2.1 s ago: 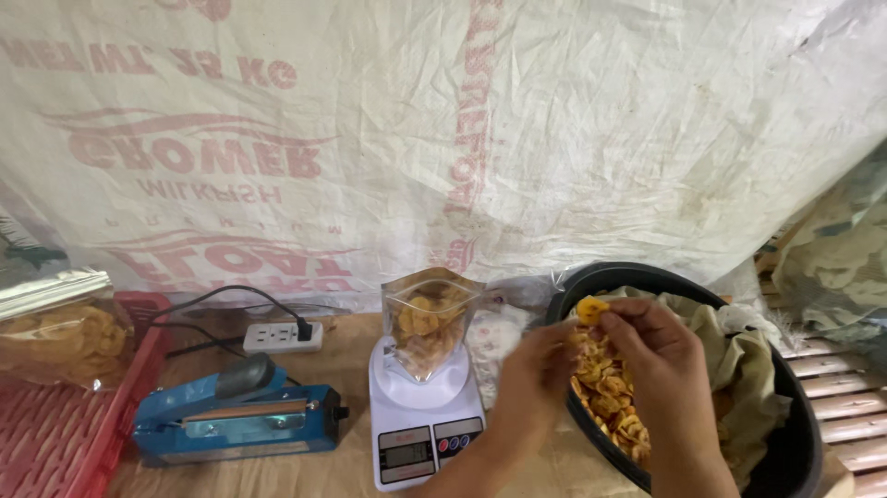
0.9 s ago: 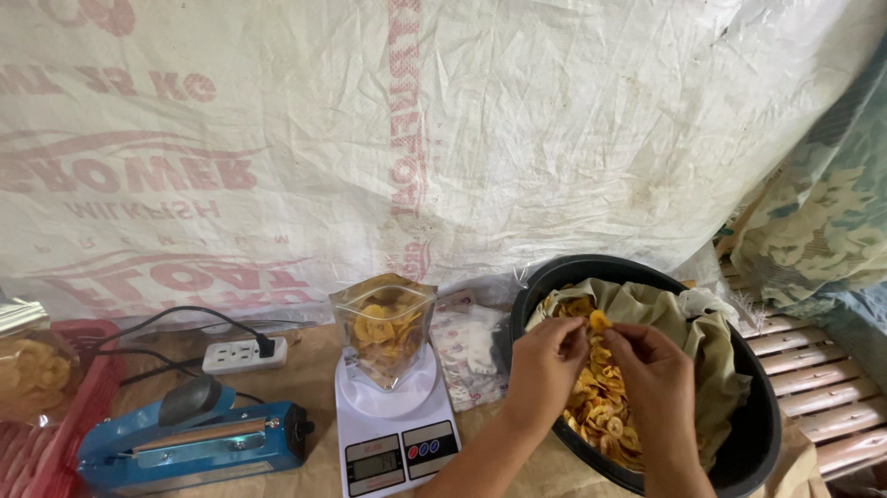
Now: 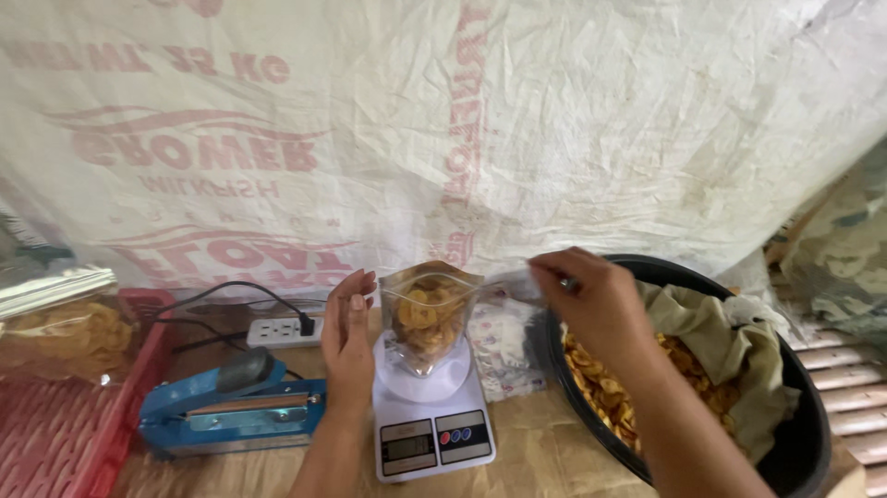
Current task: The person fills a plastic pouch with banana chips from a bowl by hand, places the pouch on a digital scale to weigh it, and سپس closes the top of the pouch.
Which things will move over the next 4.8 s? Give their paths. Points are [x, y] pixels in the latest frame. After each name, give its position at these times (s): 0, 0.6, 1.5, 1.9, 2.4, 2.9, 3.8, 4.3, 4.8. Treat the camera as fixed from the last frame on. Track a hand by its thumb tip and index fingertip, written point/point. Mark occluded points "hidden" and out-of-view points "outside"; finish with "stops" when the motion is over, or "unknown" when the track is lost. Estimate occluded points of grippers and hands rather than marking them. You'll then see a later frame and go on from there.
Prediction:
left hand: [357, 300]/[361, 276] [382, 328]/[390, 316] stops
right hand: [539, 276]/[535, 262] [647, 417]/[625, 389] [621, 373]/[624, 366] [614, 359]/[620, 359] [606, 304]/[611, 298] [475, 263]/[474, 257] [688, 348]/[681, 339] [654, 364]/[659, 361] [649, 364]/[645, 355]

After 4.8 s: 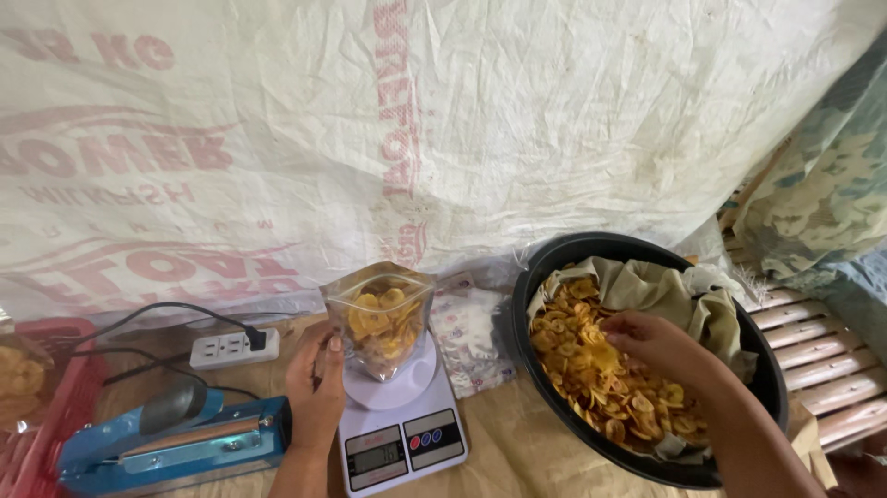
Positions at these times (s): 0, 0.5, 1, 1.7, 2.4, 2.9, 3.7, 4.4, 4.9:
banana chip: hidden hidden hidden [599, 334] [556, 326] hidden hidden hidden hidden
banana chip: hidden hidden hidden hidden [612, 321] [587, 320] hidden hidden hidden
left hand: [338, 339]/[338, 327] [337, 340]/[341, 328] [339, 358]/[327, 337] [595, 350]/[592, 343] [548, 339]/[556, 320] [374, 283]/[382, 271] [314, 306]/[320, 289] [293, 339]/[313, 314] [291, 342]/[309, 319]
right hand: [611, 338]/[607, 329] [586, 345]/[588, 340] [583, 384]/[568, 353] [605, 348]/[602, 315] [623, 331]/[615, 318] [599, 334]/[593, 315] [464, 288]/[458, 268] [618, 370]/[610, 357] [618, 333]/[616, 312]

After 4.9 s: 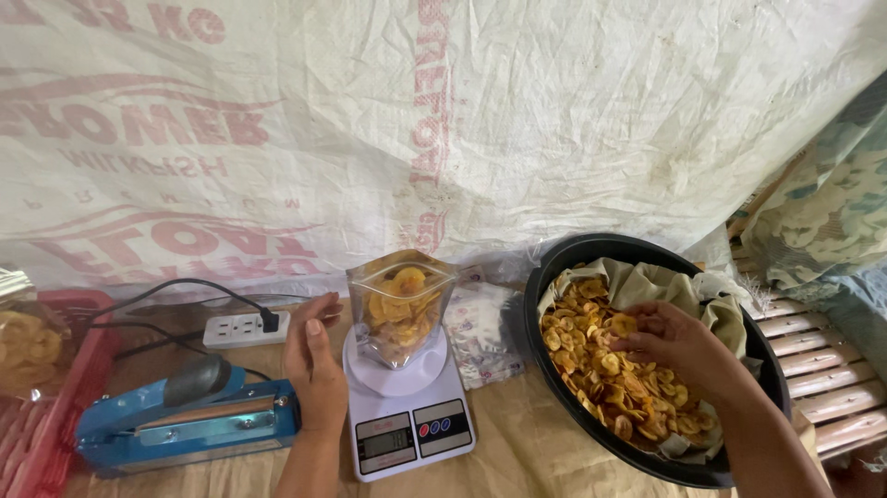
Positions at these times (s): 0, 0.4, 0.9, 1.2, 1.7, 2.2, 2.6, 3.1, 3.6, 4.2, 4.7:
banana chip: [622, 325] [584, 326] [582, 315] [579, 312] [586, 323] [563, 299] [439, 241] hidden hidden hidden hidden
left hand: [313, 321]/[330, 300] [532, 385]/[525, 339] [568, 338]/[581, 313] [574, 339]/[583, 313] [572, 348]/[585, 317] [447, 277]/[461, 255] [363, 257]/[369, 234] [329, 297]/[347, 276] [340, 325]/[352, 308] [350, 330]/[359, 313] [526, 378]/[519, 335]
right hand: [629, 332]/[627, 313] [603, 335]/[585, 316] [587, 326]/[588, 299] [582, 337]/[578, 305] [588, 340]/[584, 306] [578, 300]/[563, 285] [442, 247]/[430, 217] [574, 275]/[569, 258] [634, 364]/[624, 341] [612, 357]/[613, 346] [602, 330]/[588, 310]

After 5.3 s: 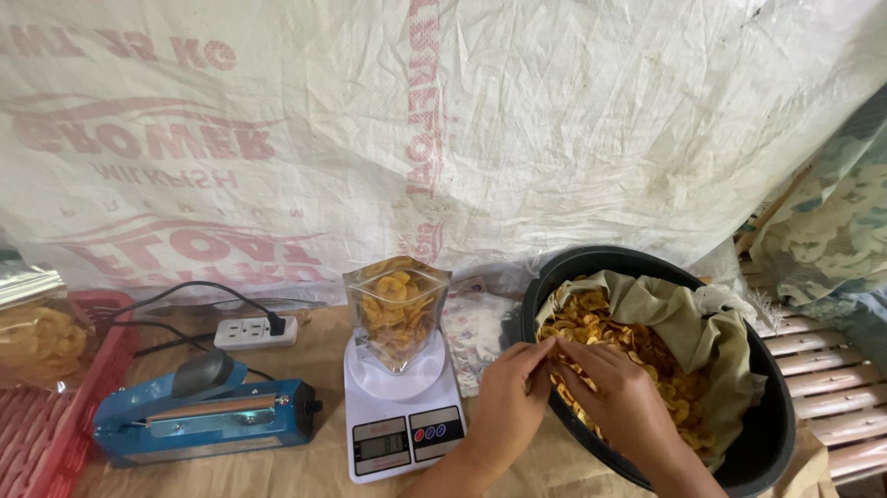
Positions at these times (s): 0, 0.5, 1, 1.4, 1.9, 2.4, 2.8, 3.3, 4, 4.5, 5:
banana chip: hidden hidden hidden hidden hidden [604, 358] [439, 255] hidden hidden hidden hidden
left hand: [550, 367]/[554, 336] [549, 366]/[551, 343] [573, 352]/[573, 307] [547, 363]/[552, 343] [554, 357]/[556, 331] [440, 373]/[434, 350] [331, 330]/[330, 303] [359, 332]/[364, 320] stops
right hand: [563, 372]/[561, 337] [570, 362]/[568, 335] [632, 362]/[627, 343] [602, 373]/[606, 372] [609, 348]/[607, 333] [611, 361]/[611, 349] [456, 257]/[444, 239] [558, 321]/[557, 308] [590, 356]/[589, 347] [555, 362]/[561, 341] [563, 308]/[557, 294]

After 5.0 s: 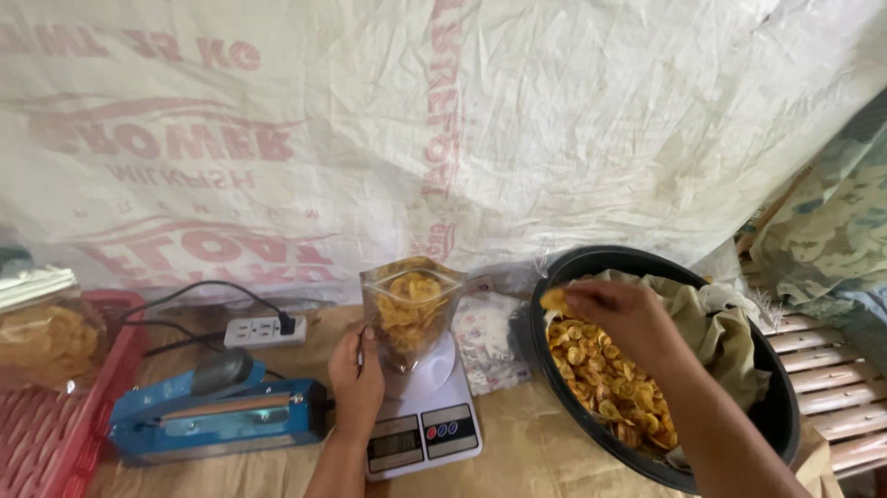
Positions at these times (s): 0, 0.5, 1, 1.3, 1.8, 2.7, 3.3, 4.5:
right hand: [575, 305]/[568, 293] [430, 258]/[423, 240] [565, 354]/[554, 333] [609, 377]/[598, 347] [575, 369]/[573, 350] [512, 253]/[511, 240] [584, 355]/[587, 344] [564, 297]/[566, 287]

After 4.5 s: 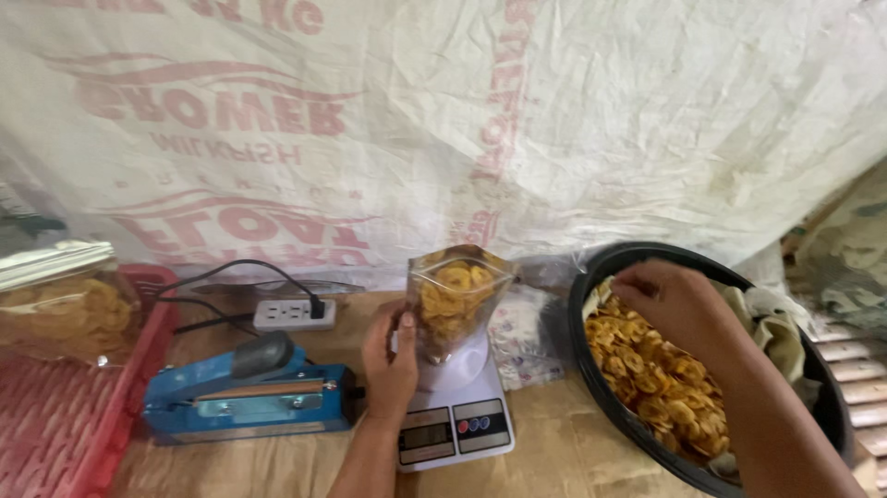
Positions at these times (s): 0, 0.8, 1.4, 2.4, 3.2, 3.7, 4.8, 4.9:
banana chip: hidden hidden hidden hidden [579, 252] [485, 233] hidden hidden
right hand: [617, 291]/[618, 281] [541, 240]/[526, 224] [696, 379]/[714, 392] [737, 383]/[747, 379] [598, 249]/[591, 239] [487, 237]/[484, 226] [656, 399]/[664, 366] [668, 383]/[674, 365]

